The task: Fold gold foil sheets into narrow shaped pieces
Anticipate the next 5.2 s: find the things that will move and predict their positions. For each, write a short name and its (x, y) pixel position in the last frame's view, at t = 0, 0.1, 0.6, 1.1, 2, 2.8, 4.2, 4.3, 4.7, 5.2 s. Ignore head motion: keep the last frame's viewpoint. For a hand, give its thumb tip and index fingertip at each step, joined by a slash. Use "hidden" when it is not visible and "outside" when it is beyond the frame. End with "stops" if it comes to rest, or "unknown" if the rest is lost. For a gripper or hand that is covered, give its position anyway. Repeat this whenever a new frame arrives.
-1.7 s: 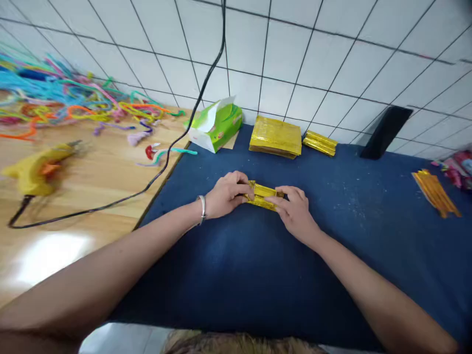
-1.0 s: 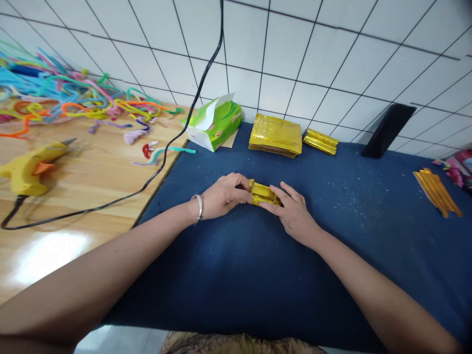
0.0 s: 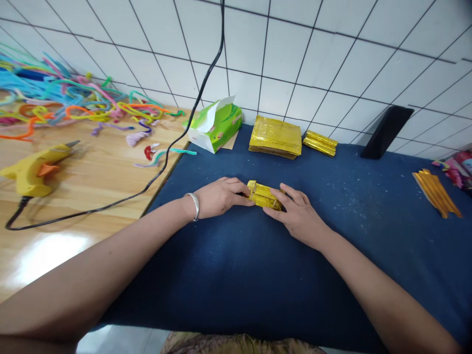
left hand: (235, 200)/(254, 205) (236, 200)/(255, 205) (237, 200)/(254, 204) (237, 200)/(255, 205) (242, 202)/(255, 202) (244, 201)/(253, 198) (247, 201)/(250, 201) (249, 200)/(250, 200) (251, 195)/(251, 197) (251, 196)/(249, 195)
right hand: (285, 213)/(266, 211) (285, 212)/(268, 212) (283, 214)/(277, 213) (282, 212)/(278, 212) (282, 213)/(277, 213) (283, 209)/(275, 207) (289, 204)/(281, 204) (289, 204)/(281, 202) stops

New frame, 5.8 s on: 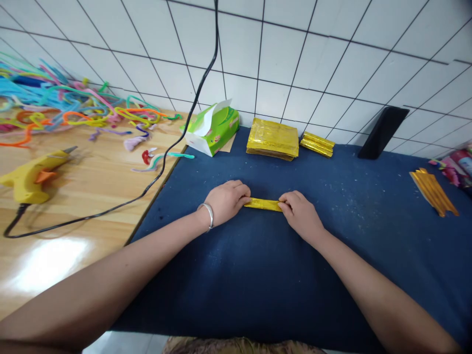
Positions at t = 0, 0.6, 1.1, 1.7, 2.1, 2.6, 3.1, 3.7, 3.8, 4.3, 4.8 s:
folded gold foil sheet: (263, 205) (263, 210) (264, 206) (262, 206) (273, 205) (287, 198) (283, 194) (283, 196) (283, 200) (282, 193) (280, 189)
left hand: (249, 198)/(247, 199) (247, 205)/(250, 207) (241, 205)/(247, 205) (243, 203)/(246, 207) (268, 206)/(269, 202) (285, 197)/(283, 198) (278, 192)/(279, 193) (277, 195)/(283, 197) (278, 198)/(284, 200) (276, 193)/(276, 191) (271, 186)/(273, 187)
right hand: (284, 204)/(281, 204) (283, 209)/(282, 207) (284, 208)/(279, 207) (280, 209)/(276, 207) (285, 208)/(280, 206) (290, 198)/(288, 200) (291, 198)/(287, 197) (288, 201)/(289, 201) (289, 201)/(290, 203) (289, 200)/(295, 205) (294, 200)/(291, 204)

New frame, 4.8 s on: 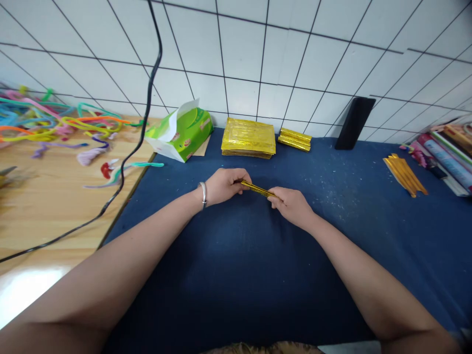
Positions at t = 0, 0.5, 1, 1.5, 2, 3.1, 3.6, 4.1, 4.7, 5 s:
folded gold foil sheet: (257, 189) (259, 190) (260, 189) (254, 189) (248, 198) (247, 198) (248, 197) (246, 200) (248, 191) (248, 189)
left hand: (247, 186)/(249, 187) (248, 186)/(252, 186) (249, 187)/(256, 185) (238, 181)/(245, 185) (223, 203)/(238, 198) (237, 215)/(244, 200) (230, 201)/(236, 197) (222, 196)/(231, 195) (228, 206)/(237, 202) (230, 203)/(240, 198)
right hand: (272, 198)/(270, 202) (270, 198)/(271, 202) (271, 195)/(269, 194) (274, 195)/(265, 189) (270, 203)/(256, 197) (259, 215)/(252, 199) (269, 198)/(262, 195) (271, 196)/(267, 197) (274, 195)/(270, 195) (266, 205)/(261, 198)

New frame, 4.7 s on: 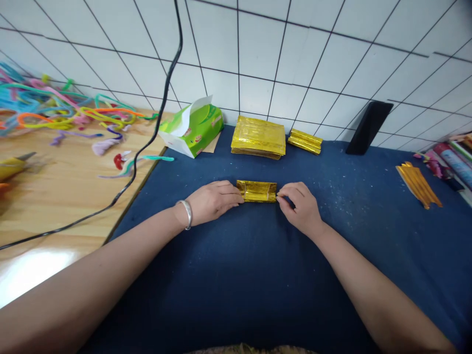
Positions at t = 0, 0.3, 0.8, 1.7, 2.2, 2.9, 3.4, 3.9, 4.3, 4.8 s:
left hand: (235, 205)/(245, 202) (237, 202)/(248, 198) (237, 200)/(247, 198) (236, 202)/(243, 199) (237, 197)/(240, 199) (237, 199)/(237, 201) (243, 208)/(253, 207) (247, 216)/(257, 206) stops
right hand: (283, 198)/(279, 197) (274, 206)/(269, 200) (274, 205)/(268, 198) (276, 202)/(270, 200) (276, 200)/(270, 200) (276, 203)/(271, 202) (277, 203)/(271, 203) (268, 209)/(257, 204) (276, 207)/(266, 208) (285, 206)/(271, 209)

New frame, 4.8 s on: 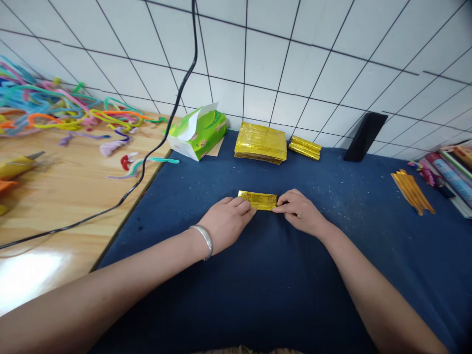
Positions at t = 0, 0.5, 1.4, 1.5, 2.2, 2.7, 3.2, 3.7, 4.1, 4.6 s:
folded gold foil sheet: (257, 201) (252, 198) (252, 233) (252, 233) (246, 216) (245, 216) (246, 212) stops
left hand: (247, 219)/(257, 211) (253, 211)/(248, 202) (244, 238)/(246, 232) (244, 238)/(247, 234) (232, 209)/(238, 214) (220, 225)/(229, 221) (220, 221)/(231, 218) (223, 220)/(229, 220) (227, 214)/(224, 219) (227, 215)/(237, 211)
right hand: (286, 210)/(272, 212) (270, 221)/(256, 218) (278, 220)/(262, 206) (277, 223)/(257, 209) (269, 218)/(261, 215) (267, 223)/(264, 220) (268, 217)/(266, 220) (268, 215)/(266, 217) (268, 212)/(269, 218) (269, 212)/(265, 212)

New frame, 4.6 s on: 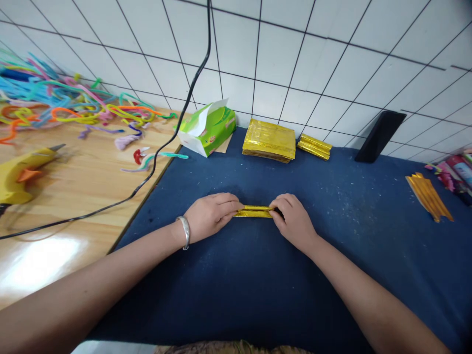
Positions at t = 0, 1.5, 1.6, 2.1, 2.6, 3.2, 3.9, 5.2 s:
folded gold foil sheet: (254, 211) (253, 209) (252, 210) (253, 217) (291, 196) (286, 191) (285, 192) (288, 193)
left hand: (233, 212)/(243, 209) (238, 206)/(237, 205) (238, 209)/(236, 206) (241, 220)/(244, 214) (282, 199)/(281, 199) (278, 190)/(281, 189) (280, 191)/(275, 188) (283, 190)/(278, 192)
right hand: (275, 211)/(272, 211) (271, 208)/(267, 209) (270, 212)/(267, 211) (269, 219)/(264, 216) (295, 201)/(293, 203) (294, 197)/(291, 195) (292, 198)/(292, 195) (293, 198)/(294, 201)

